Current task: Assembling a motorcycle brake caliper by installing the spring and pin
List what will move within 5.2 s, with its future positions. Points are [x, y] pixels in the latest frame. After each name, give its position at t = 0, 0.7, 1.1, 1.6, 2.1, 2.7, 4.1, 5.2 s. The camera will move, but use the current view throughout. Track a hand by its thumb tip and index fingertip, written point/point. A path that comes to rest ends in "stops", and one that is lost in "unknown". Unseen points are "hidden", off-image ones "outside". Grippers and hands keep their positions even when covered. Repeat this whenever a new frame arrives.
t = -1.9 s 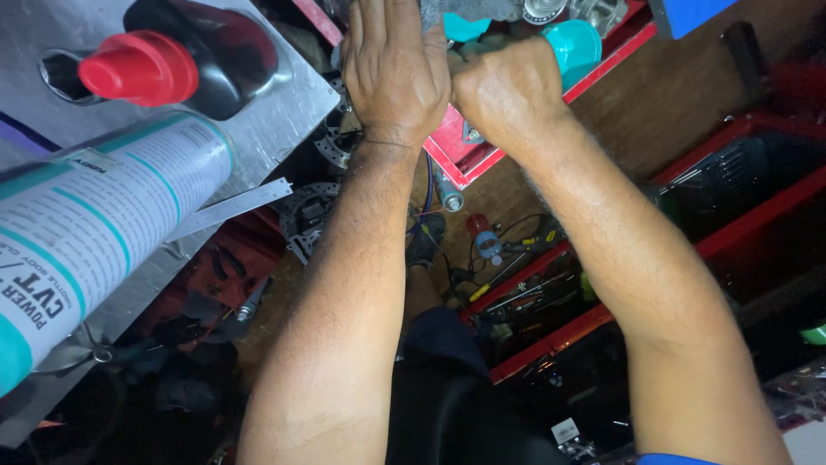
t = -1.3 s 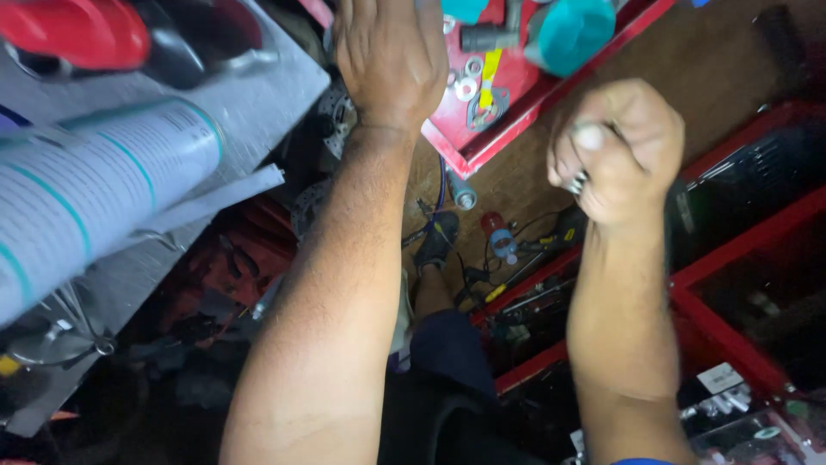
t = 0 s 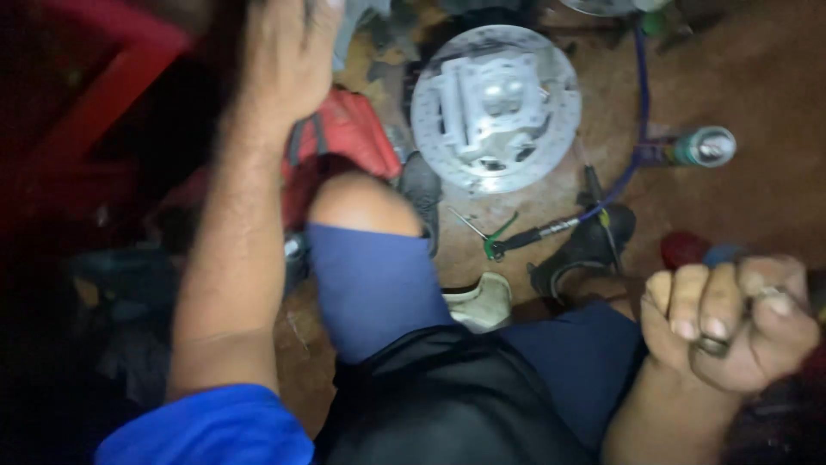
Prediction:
grey cloth rag: [351, 26] [307, 145] [318, 146] stops
metal coil spring: [714, 344] [508, 303] [494, 272] [507, 262] [516, 268] [520, 265] [533, 307] [536, 294]
left hand: outside/[322, 11] [309, 172]/[298, 151] [291, 151]/[281, 128] [497, 277]/[496, 248] [512, 283]/[512, 260] [253, 144]/[228, 125] [362, 292]/[367, 273] [448, 140]/[443, 149]
right hand: [771, 307]/[748, 298] [513, 257]/[508, 272] [497, 236]/[503, 244] [525, 234]/[521, 237] [532, 232]/[530, 238] [529, 227]/[529, 238] [548, 268]/[540, 264] [546, 258]/[539, 254]

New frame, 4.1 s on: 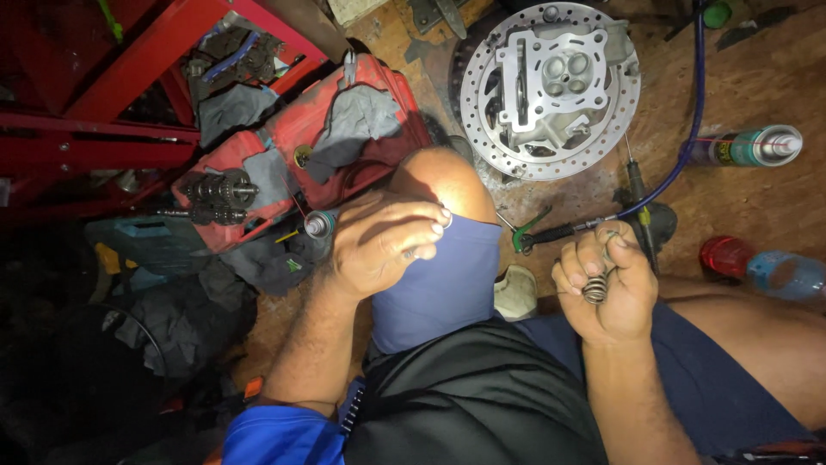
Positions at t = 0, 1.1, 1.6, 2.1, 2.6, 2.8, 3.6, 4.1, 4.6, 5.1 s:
metal coil spring: [596, 287] [601, 273] [611, 211] [600, 191] [585, 192] [583, 195] [602, 195] [603, 204] [596, 200] [595, 201]
thin steel engine valve: hidden hidden [545, 60] [548, 56] [547, 58] [548, 65] [552, 72] [542, 88] [549, 85] [549, 91]
left hand: [438, 250]/[443, 231] [526, 99]/[519, 110] [537, 55]/[548, 46] [537, 38]/[555, 26] [534, 38]/[551, 38] [533, 49]/[553, 44] [548, 51]/[569, 48] [540, 65]/[558, 64] stops
right hand: [616, 246]/[607, 241] [614, 235]/[605, 231] [615, 185]/[601, 185] [604, 171]/[591, 176] [589, 174]/[578, 175] [588, 178]/[576, 176] [602, 178]/[592, 180] [602, 184]/[591, 187] [598, 179]/[587, 186] [597, 179]/[585, 188]

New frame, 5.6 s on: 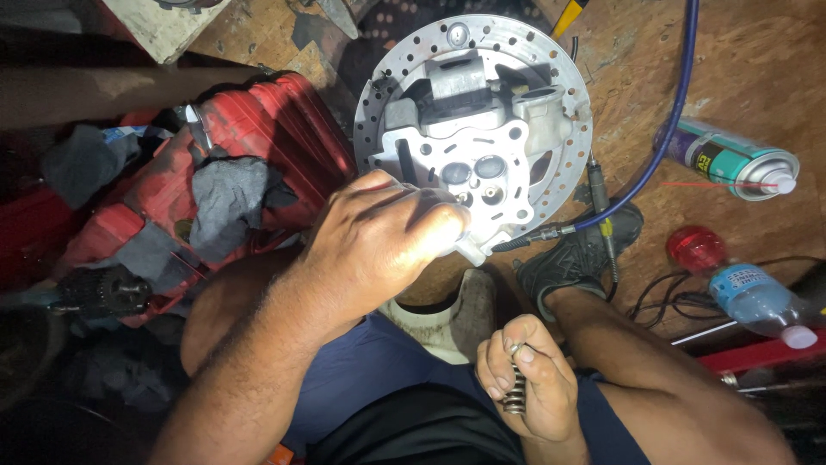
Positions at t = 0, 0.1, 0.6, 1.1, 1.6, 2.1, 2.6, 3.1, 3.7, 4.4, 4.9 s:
metal coil spring: [515, 391] [515, 391] [514, 400] [508, 443] outside outside outside outside outside [548, 437] [629, 440]
silver cylinder head casting: [462, 169] [462, 169] [462, 169] [462, 169] [462, 169] [462, 169] [462, 169] [462, 169] [467, 181] [460, 174] [499, 422]
thin steel engine valve: [461, 222] [463, 221] [464, 208] [466, 197] [466, 197] [466, 197] [466, 197] [466, 197] [464, 189] [455, 198] hidden
left hand: [441, 213]/[450, 229] [429, 208]/[451, 227] [450, 221]/[464, 201] [452, 249]/[452, 199] [461, 260]/[458, 176] [461, 250]/[468, 209] [465, 226]/[483, 223] [486, 253]/[436, 194] [441, 182]/[437, 141] [456, 195]/[422, 142] [452, 444]/[465, 415]
right hand: [520, 351]/[506, 356] [519, 351]/[505, 355] [520, 359]/[505, 360] [512, 397]/[498, 398] outside outside outside outside [558, 449]/[544, 441] [571, 394]/[555, 387] [686, 420]/[662, 422]

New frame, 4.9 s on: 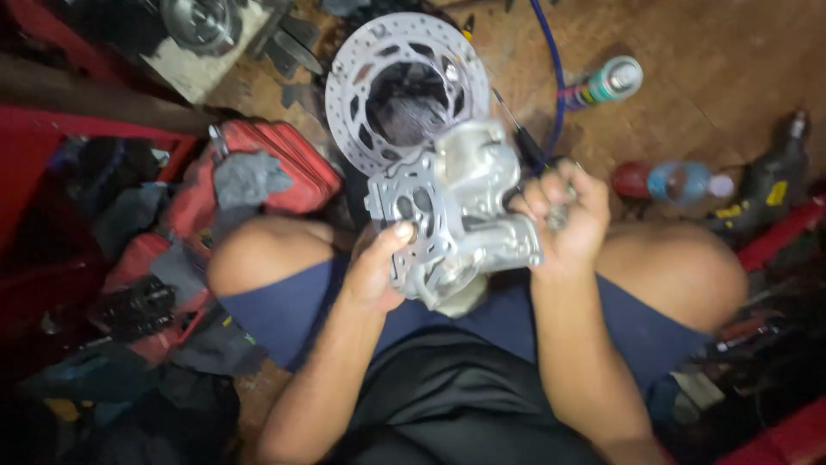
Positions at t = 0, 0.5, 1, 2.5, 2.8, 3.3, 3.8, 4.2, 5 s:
metal coil spring: [558, 216] [534, 229] [533, 216] [488, 185] [481, 177] [468, 160] [454, 158] [453, 162] [458, 174]
silver cylinder head casting: [452, 220] [467, 258] [463, 241] [417, 195] [412, 183] [406, 156] [379, 147] [376, 144] [400, 128]
left hand: [412, 218]/[421, 208] [422, 273]/[408, 246] [454, 308]/[423, 238] [400, 216]/[395, 203] [401, 206]/[384, 178] [392, 172]/[375, 142] [346, 150]/[342, 146] [346, 149]/[340, 142] [468, 198]/[464, 165]
right hand: [579, 171]/[570, 187] [542, 199]/[540, 210] [540, 185]/[539, 202] [501, 140]/[499, 146] [494, 134]/[488, 144] [476, 119]/[470, 134] [464, 121]/[461, 129] [463, 127]/[459, 131] [462, 147]/[451, 152]

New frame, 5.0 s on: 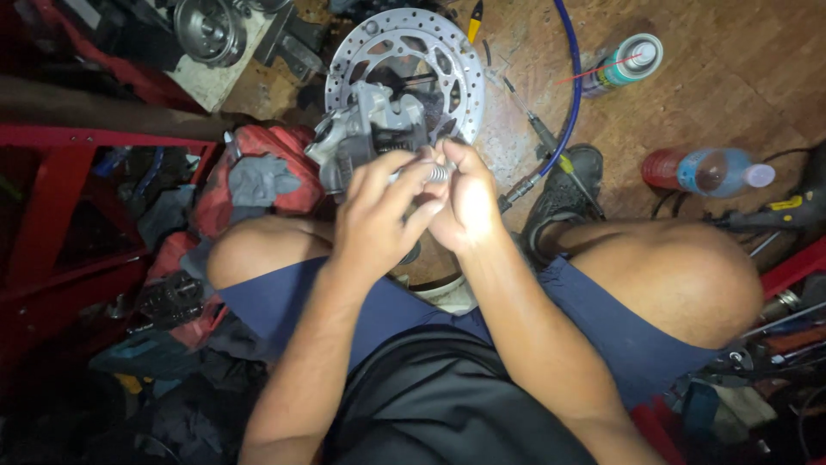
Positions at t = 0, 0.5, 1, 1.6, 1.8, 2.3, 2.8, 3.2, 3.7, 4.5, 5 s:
metal coil spring: [438, 173] [391, 169] [369, 176] [344, 185] [362, 181] [354, 189] [329, 211] [347, 204] [317, 184] hidden hidden
silver cylinder head casting: [368, 136] [368, 136] [368, 136] [368, 136] [368, 136] [368, 136] [368, 136] [368, 136] [369, 149] [369, 157] [365, 169]
round metal spring retainer: hidden [428, 183] [428, 185] [373, 169] [393, 163] [386, 174] [362, 198] [381, 194] hidden hidden hidden
small metal ring seal: hidden [457, 178] [456, 176] [477, 151] [480, 149] [427, 173] [382, 193] [389, 198] [395, 147] [379, 138] [380, 133]
left hand: [440, 199]/[431, 166] [367, 169]/[374, 153] [428, 190]/[423, 180] [375, 175]/[370, 165] [397, 172]/[390, 158] [391, 182]/[380, 171] [367, 204]/[356, 194] [385, 199]/[373, 192] [306, 160]/[320, 168] [345, 141]/[342, 138] [341, 154]/[339, 146]
right hand: [448, 144]/[437, 150] [460, 159]/[447, 162] [455, 161]/[445, 166] [482, 147]/[452, 138] [499, 139]/[451, 120] [451, 168]/[423, 181] [395, 190]/[384, 187] [393, 199]/[386, 188] [403, 147]/[399, 145] [391, 139]/[386, 138] [400, 139]/[385, 139]

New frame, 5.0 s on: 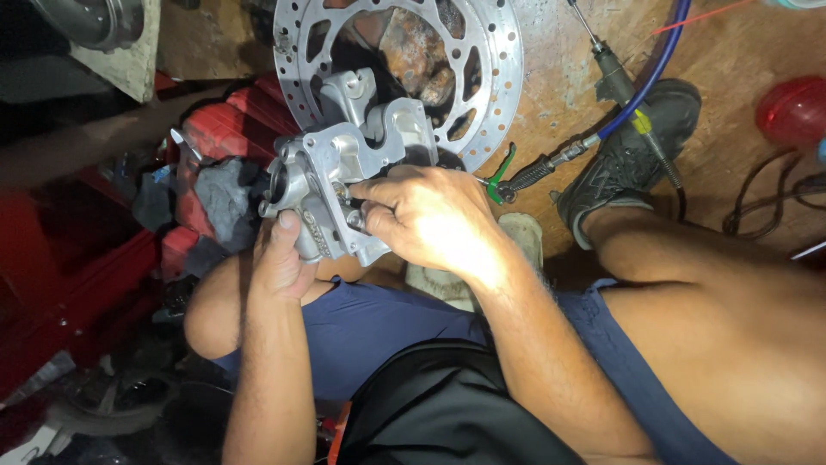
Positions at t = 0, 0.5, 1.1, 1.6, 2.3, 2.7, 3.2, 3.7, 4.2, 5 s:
metal coil spring: hidden hidden hidden [181, 177] [181, 151] [178, 156] [175, 154] [173, 164] [166, 349] [381, 454]
left hand: [301, 207]/[300, 174] [305, 202]/[301, 174] [242, 205]/[264, 174] [211, 151]/[206, 141] [212, 137]/[212, 131] [210, 142]/[215, 140] [208, 140]/[215, 140] [209, 153]/[215, 141] [204, 323]/[195, 309] outside/[390, 440]
right hand: [373, 209]/[354, 195] [365, 211]/[361, 205] [558, 81]/[550, 60] outside outside outside outside outside [510, 116]/[505, 109] [465, 431]/[455, 424]

